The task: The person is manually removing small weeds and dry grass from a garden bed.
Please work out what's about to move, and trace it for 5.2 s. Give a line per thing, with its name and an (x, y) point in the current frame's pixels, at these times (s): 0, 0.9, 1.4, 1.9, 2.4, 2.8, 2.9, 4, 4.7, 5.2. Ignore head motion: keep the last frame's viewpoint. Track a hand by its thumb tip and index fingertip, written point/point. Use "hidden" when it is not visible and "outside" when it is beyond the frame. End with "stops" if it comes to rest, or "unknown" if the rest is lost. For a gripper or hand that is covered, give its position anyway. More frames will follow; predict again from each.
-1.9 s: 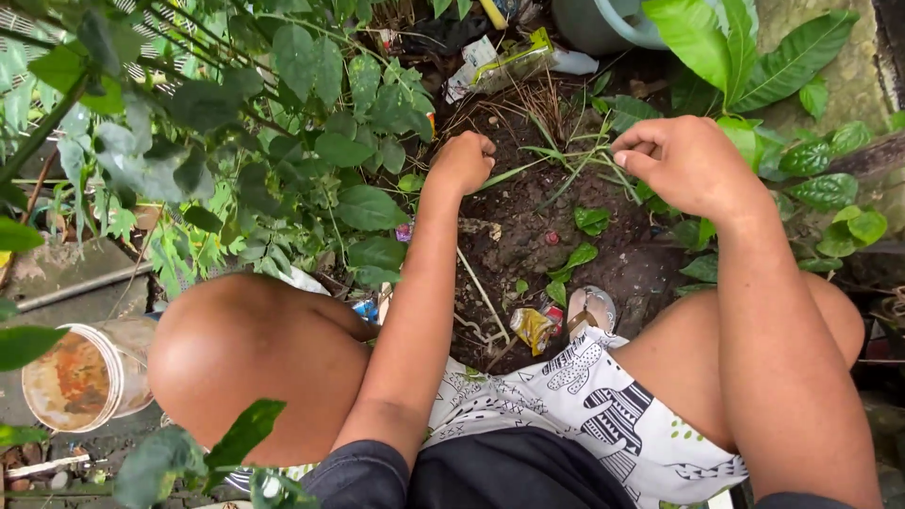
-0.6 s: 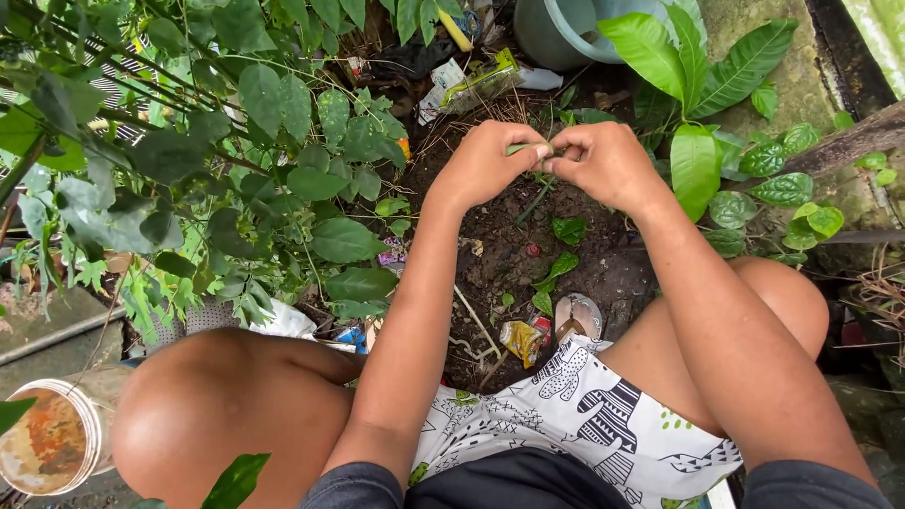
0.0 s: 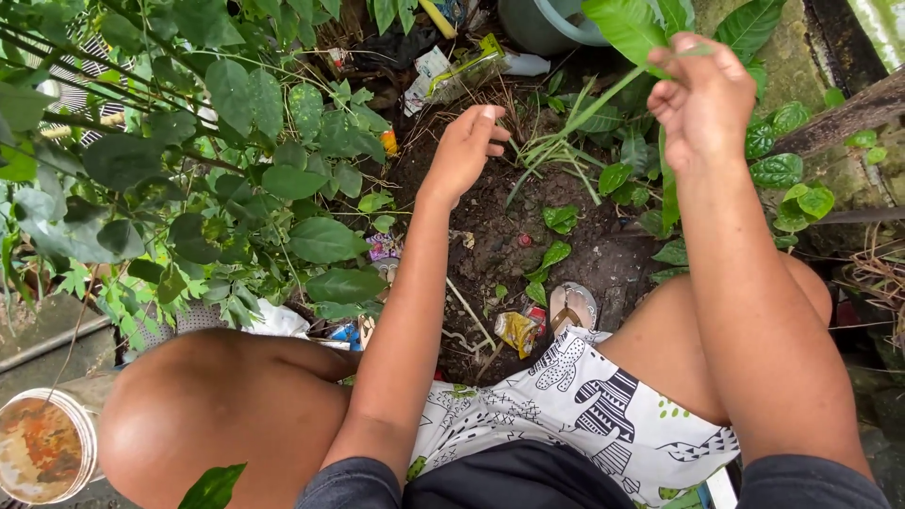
small round red piece: (525, 240) (525, 240) (525, 240) (525, 240) (525, 240) (525, 240) (525, 240) hidden (479, 221) (469, 223)
left hand: (489, 111)/(503, 111) (545, 172)/(534, 166) (547, 171)/(545, 174) (562, 156)/(561, 147) (551, 167)/(536, 176) (509, 180)/(514, 191) (491, 178)/(502, 189) (453, 200)/(476, 209) (463, 188)/(490, 200) (455, 189)/(480, 203)
right hand: (673, 52)/(673, 40) (582, 137)/(572, 130) (583, 134)/(570, 127) (585, 154)/(587, 153) (590, 177)/(589, 176) (567, 214)/(560, 217) (551, 226)/(544, 225) (520, 241)/(524, 240) (526, 241)/(526, 232) (521, 236)/(522, 236)

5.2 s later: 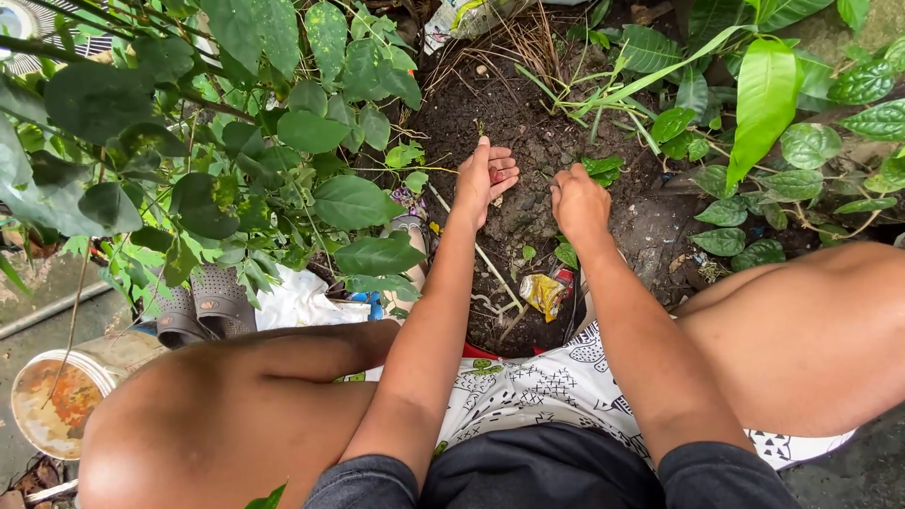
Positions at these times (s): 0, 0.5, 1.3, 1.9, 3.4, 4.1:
left hand: (483, 137)/(510, 152) (492, 136)/(524, 153) (475, 133)/(500, 145) (471, 137)/(497, 147) (427, 138)/(451, 138) (420, 144)/(444, 143)
right hand: (552, 189)/(553, 189) (522, 174)/(518, 162) (541, 170)/(545, 158) (536, 167)/(537, 163) (471, 142)/(475, 122) (470, 129)/(470, 117)

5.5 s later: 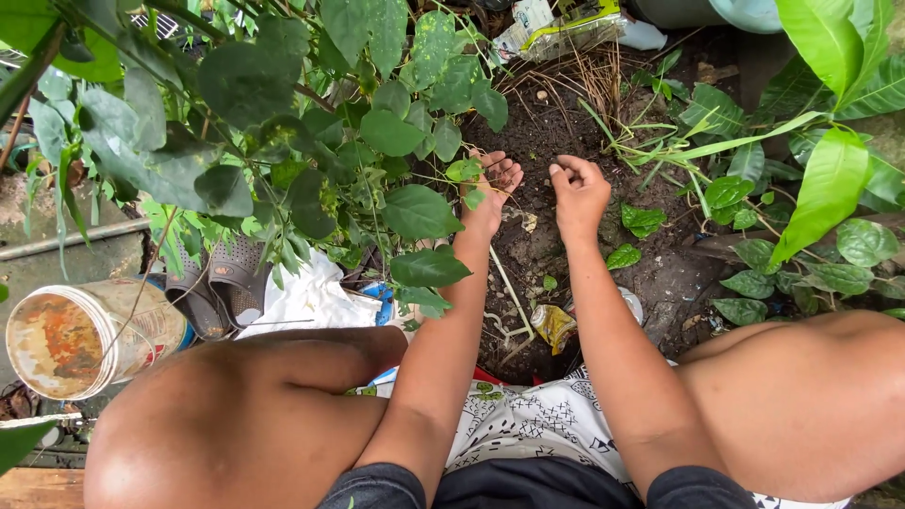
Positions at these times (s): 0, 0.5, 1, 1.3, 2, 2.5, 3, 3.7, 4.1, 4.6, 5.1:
handful of small weeds and twigs: (496, 177) (489, 178) (493, 179) (499, 180) (534, 181) (539, 183) (543, 186) (540, 190) (530, 190) stops
left hand: (471, 152)/(503, 154) (465, 154)/(496, 156) (471, 154)/(500, 156) (473, 154)/(504, 156) (507, 148)/(545, 155) (515, 151)/(550, 159) (523, 152)/(555, 162) (521, 154)/(555, 166) (510, 156)/(544, 167) (501, 155)/(536, 164) (501, 153)/(536, 163)
right hand: (552, 167)/(558, 158) (524, 162)/(532, 150) (529, 153)/(530, 147) (516, 175)/(513, 166) (609, 196)/(606, 182) (613, 208)/(617, 198) (583, 225)/(590, 224) (579, 216)/(583, 222) (582, 216)/(580, 220) (586, 217)/(585, 221) (613, 188)/(609, 190)

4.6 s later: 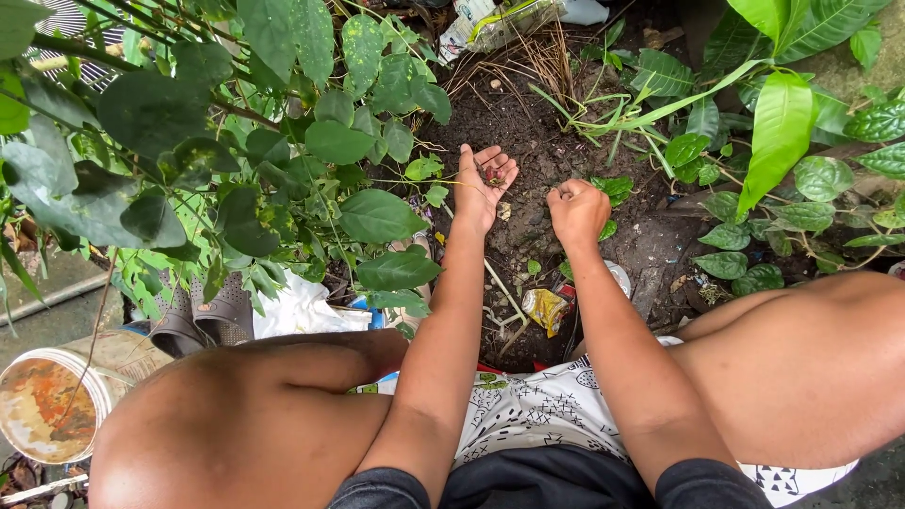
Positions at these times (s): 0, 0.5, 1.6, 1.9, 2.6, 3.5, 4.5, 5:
handful of small weeds and twigs: (489, 174) (492, 172) (482, 174) (475, 176) (471, 179) (468, 179) (481, 184) (463, 188)
left hand: (462, 145)/(498, 149) (461, 143)/(497, 147) (458, 141)/(489, 146) (450, 143)/(482, 148) (448, 147)/(479, 153) (444, 149)/(479, 155) (457, 151)/(494, 161) (449, 162)/(471, 162)
right hand: (555, 193)/(555, 197) (573, 159)/(570, 162) (536, 161)/(542, 146) (529, 156)/(532, 149) (522, 162)/(526, 157) (520, 177)/(518, 170) (511, 166)/(515, 166) (507, 196)/(514, 185)

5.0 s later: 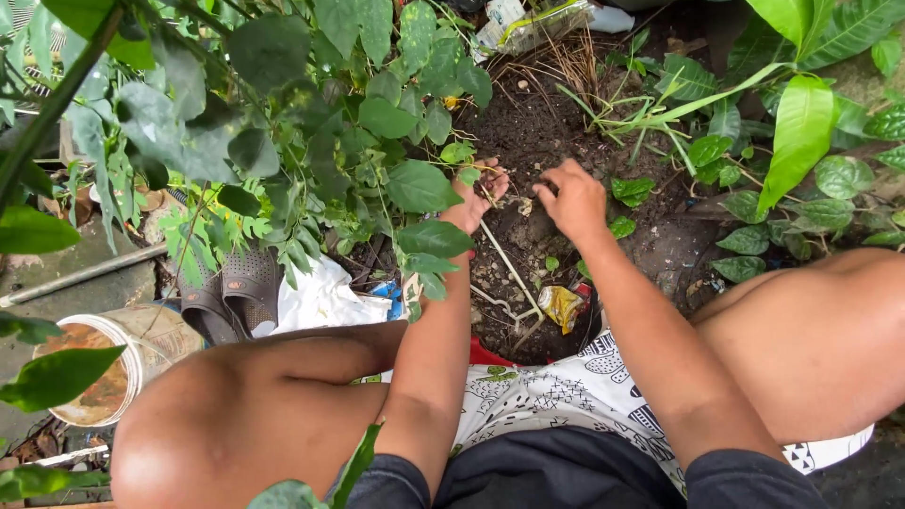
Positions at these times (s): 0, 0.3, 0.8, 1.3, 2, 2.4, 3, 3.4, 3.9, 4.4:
handful of small weeds and twigs: (488, 185) (481, 195) (480, 193) (480, 190) (508, 172) hidden hidden hidden hidden hidden
dirty flat wrapper scrap: (518, 205) (518, 205) (509, 202) (511, 199) (532, 151) (548, 159) (743, 214) outside hidden hidden
left hand: (476, 159)/(498, 160) (467, 171)/(489, 171) (469, 169)/(486, 166) (463, 167)/(484, 168) (481, 147)/(514, 152) (551, 143)/(553, 144) (780, 211)/(774, 209) outside outside outside
right hand: (533, 191)/(540, 181) (522, 209)/(526, 197) (517, 209)/(520, 202) (518, 206)/(523, 203) (551, 166)/(553, 158) (592, 163)/(595, 156) (900, 264)/(879, 263) outside outside outside

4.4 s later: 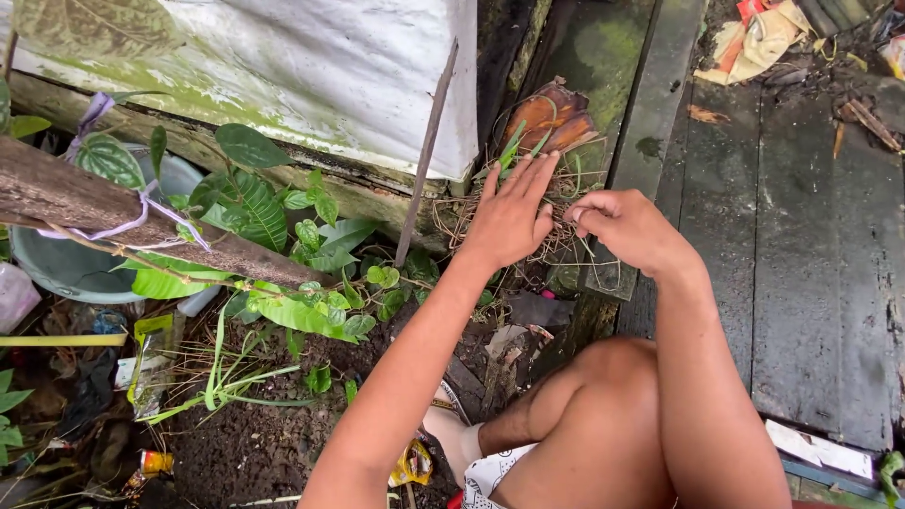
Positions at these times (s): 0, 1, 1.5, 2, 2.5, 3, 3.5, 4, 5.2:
left hand: (549, 205)/(556, 156) (491, 226)/(506, 177) (384, 327)/(406, 306) (183, 415)/(196, 379) (122, 440)/(144, 408) (102, 436)/(109, 408) (83, 447)/(97, 417) (107, 464)/(119, 433) (117, 455)/(131, 427)
right hand: (582, 212)/(568, 221) (542, 228)/(533, 236) (433, 281)/(426, 287) (244, 392)/(258, 381) (162, 385)/(184, 388) (183, 345)/(199, 344) (191, 345)/(200, 341) (171, 378)/(176, 377) (198, 351)/(202, 345)

